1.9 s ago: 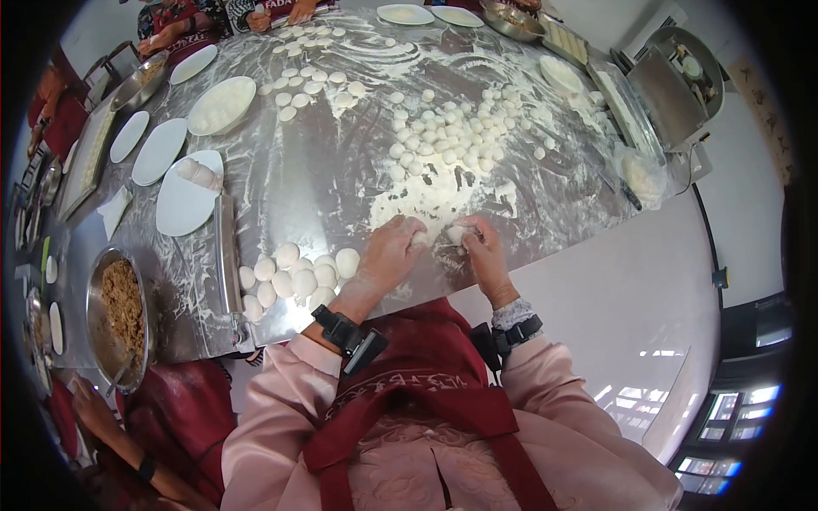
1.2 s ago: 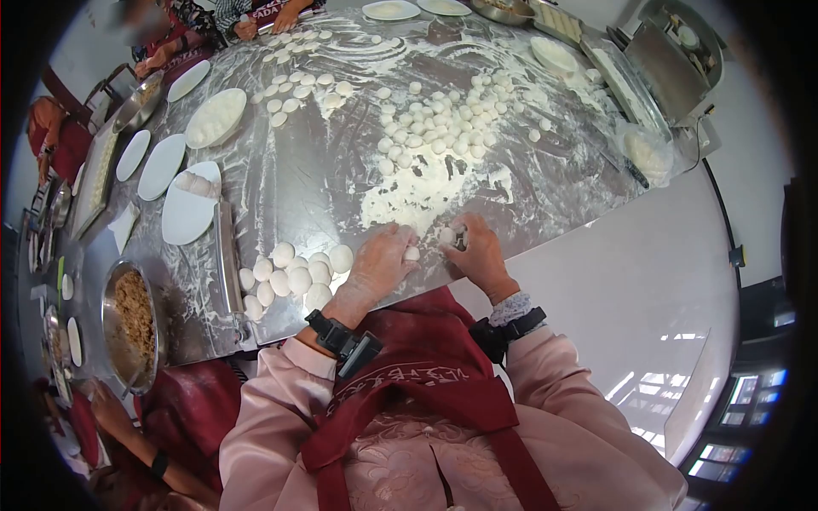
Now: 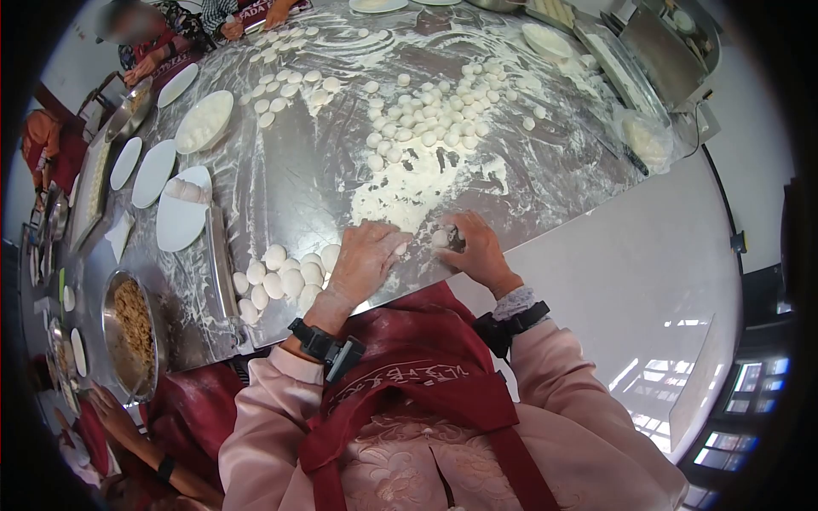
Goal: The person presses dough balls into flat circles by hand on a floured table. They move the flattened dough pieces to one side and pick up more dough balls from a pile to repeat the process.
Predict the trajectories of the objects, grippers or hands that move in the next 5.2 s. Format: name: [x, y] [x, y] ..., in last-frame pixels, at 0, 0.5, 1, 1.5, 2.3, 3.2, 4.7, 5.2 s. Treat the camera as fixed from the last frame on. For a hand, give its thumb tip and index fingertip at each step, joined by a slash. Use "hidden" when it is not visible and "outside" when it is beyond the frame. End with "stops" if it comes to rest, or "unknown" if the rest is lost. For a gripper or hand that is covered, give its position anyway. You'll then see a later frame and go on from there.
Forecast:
white dough piece: [401, 249] [386, 252] [370, 255] [355, 259] hidden hidden hidden hidden
white dough piece: [440, 238] [438, 238] [438, 238] [379, 244] hidden hidden hidden hidden
left hand: [398, 258]/[407, 234] [411, 228]/[404, 183] [433, 213]/[435, 177] [466, 217]/[470, 174] [358, 223]/[346, 186] [359, 261]/[359, 222] [431, 187]/[421, 155] [429, 198]/[430, 185]
right hand: [441, 249]/[446, 223] [440, 251]/[444, 228] [440, 253]/[445, 229] [481, 213]/[481, 205] [481, 208]/[480, 200] [476, 210]/[475, 205] [472, 215]/[474, 207] [468, 215]/[474, 204]

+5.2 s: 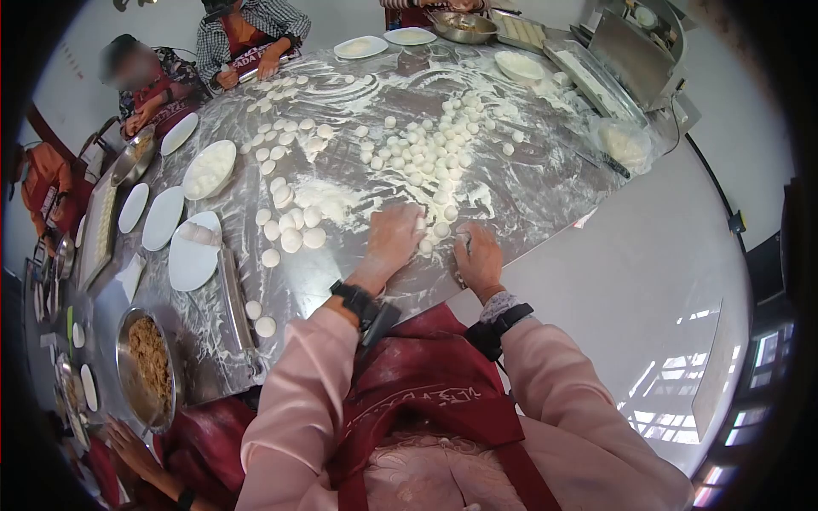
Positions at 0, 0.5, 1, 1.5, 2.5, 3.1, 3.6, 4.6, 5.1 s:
white dough piece: [421, 224] [269, 305] stops
white dough piece: hidden [412, 257] [366, 284] [332, 302] [272, 333] stops
white dough piece: hidden hidden hidden [369, 267] hidden hidden [273, 294] stops
white dough piece: hidden hidden hidden hidden [428, 211] [346, 289] [331, 289] [304, 290] [304, 290]
left hand: [421, 228]/[422, 217] [345, 258]/[331, 232] [370, 254]/[363, 225] [386, 241]/[376, 205] [403, 259]/[401, 225] [344, 253]/[334, 224] [406, 245]/[401, 212] [416, 240]/[408, 208] [376, 258]/[368, 228]
right hand: [459, 240]/[463, 229] [419, 261]/[414, 240] [377, 291]/[376, 271] [394, 283]/[393, 256] [437, 231]/[437, 210] [361, 301]/[358, 282] [449, 214]/[440, 192] [444, 201]/[439, 177] [394, 272]/[393, 247]

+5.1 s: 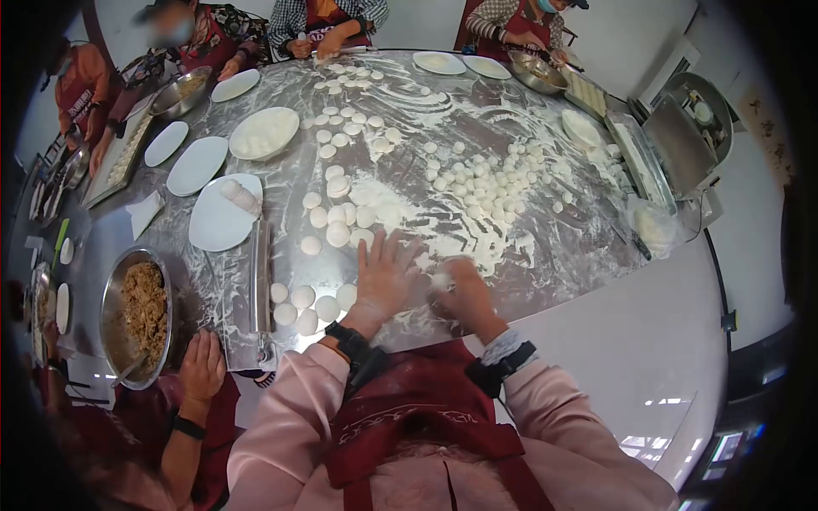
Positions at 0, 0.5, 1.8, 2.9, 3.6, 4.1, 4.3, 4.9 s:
white dough piece: [348, 296] [348, 296] [348, 296] [348, 296] [348, 296] [326, 291] [330, 284] hidden
white dough piece: [441, 280] hidden hidden [374, 285] [374, 285] [374, 285] [374, 285] hidden
left hand: [421, 273]/[422, 242] [466, 271]/[469, 238] [415, 261]/[416, 236] [432, 279]/[435, 245] [420, 224]/[403, 193] [344, 326]/[317, 288] [355, 313]/[328, 278] [426, 295]/[439, 259]
right hand: [436, 291]/[442, 267] [484, 286]/[486, 270] [430, 296]/[430, 269] [469, 290]/[474, 271] [465, 293]/[469, 275] stops

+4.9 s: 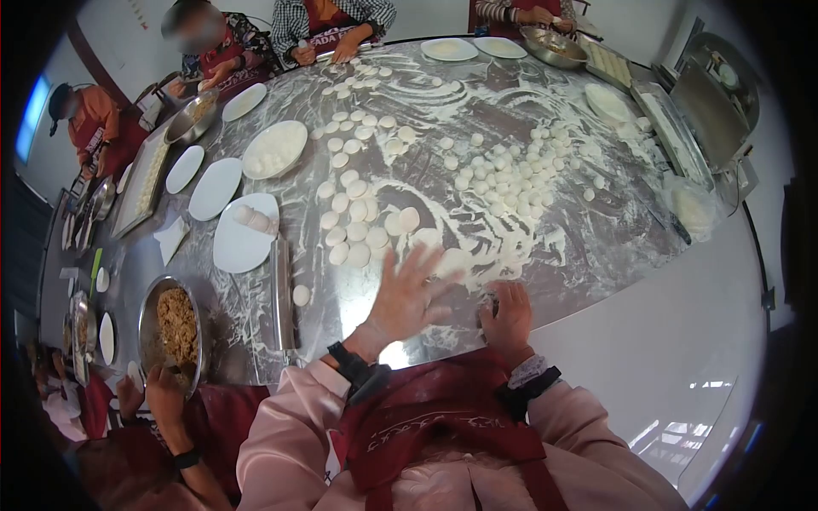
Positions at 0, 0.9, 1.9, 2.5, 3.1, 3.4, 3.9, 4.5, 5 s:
white dough piece: hidden hidden hidden [398, 278] [365, 312] [365, 309] [365, 304] [340, 318] [317, 330]
left hand: [447, 310]/[458, 273] [395, 155]/[396, 135] [487, 270]/[489, 229] [401, 283]/[400, 262] [368, 290]/[365, 273] [393, 251]/[378, 213] [372, 318]/[369, 299] [371, 265]/[354, 227] [424, 298]/[433, 273]

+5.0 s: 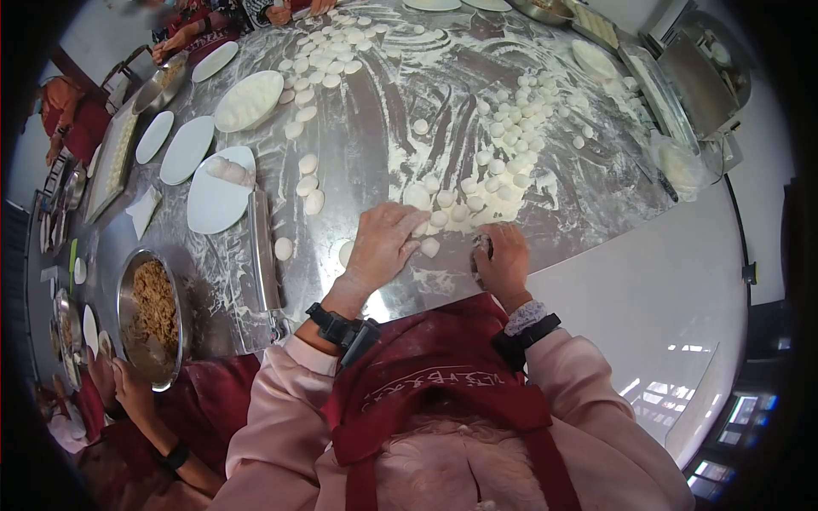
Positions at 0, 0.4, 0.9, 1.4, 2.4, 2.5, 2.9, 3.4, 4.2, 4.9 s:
white dough piece: [419, 226] [383, 243] hidden hidden [311, 264] stops
white dough piece: [429, 247] [429, 247] [429, 247] [426, 252] hidden hidden hidden [305, 298] stops
white dough piece: hidden hidden hidden hidden [439, 227] [430, 239] [321, 285] stops
white dough piece: hidden hidden hidden hidden hidden hidden hidden [446, 228] [400, 244] [356, 259]
left hand: [417, 242]/[426, 214] [387, 249]/[380, 223] [428, 205]/[425, 168] [368, 227]/[357, 193] [425, 226]/[421, 190] [412, 229]/[407, 193] [401, 218]/[394, 176] [436, 224]/[432, 184] [437, 211]/[431, 172] [442, 205]/[434, 161]
right hand: [481, 248]/[482, 231] [480, 249]/[481, 232] [480, 250]/[482, 232] [425, 259]/[424, 236] [445, 234]/[441, 210] [435, 247]/[435, 224] [421, 253]/[427, 227] [456, 235]/[456, 213] [447, 207]/[444, 178] [446, 235]/[451, 215]

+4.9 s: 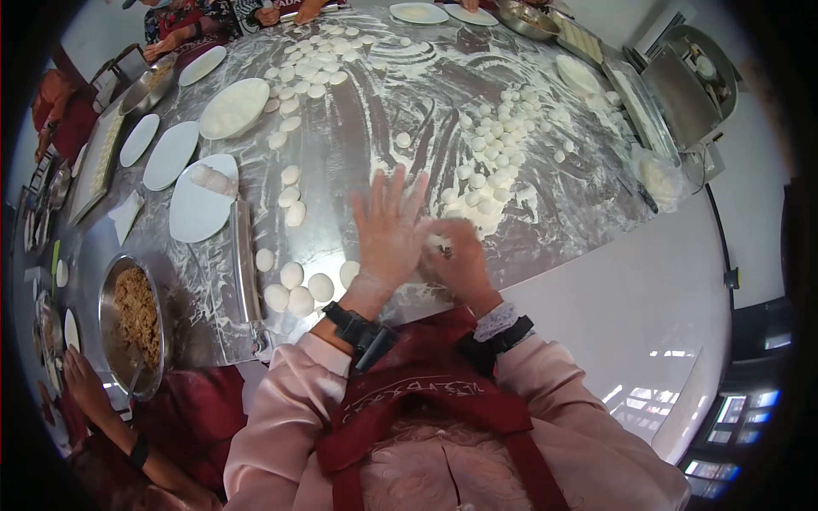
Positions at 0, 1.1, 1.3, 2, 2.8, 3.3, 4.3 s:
white dough piece: [436, 241] hidden hidden [363, 268] stops
white dough piece: hidden hidden hidden hidden [451, 199] [422, 220] [364, 262]
left hand: [423, 219]/[416, 175] [437, 235]/[438, 196] [440, 230]/[440, 194] [450, 230]/[455, 192] [436, 242]/[435, 218] [433, 217]/[432, 179] [418, 214]/[418, 178]
right hand: [426, 249]/[432, 229] [462, 225]/[461, 202] [454, 205]/[448, 184] [458, 227]/[452, 212] [448, 210]/[453, 188] [438, 265]/[438, 247] [441, 258]/[442, 245]

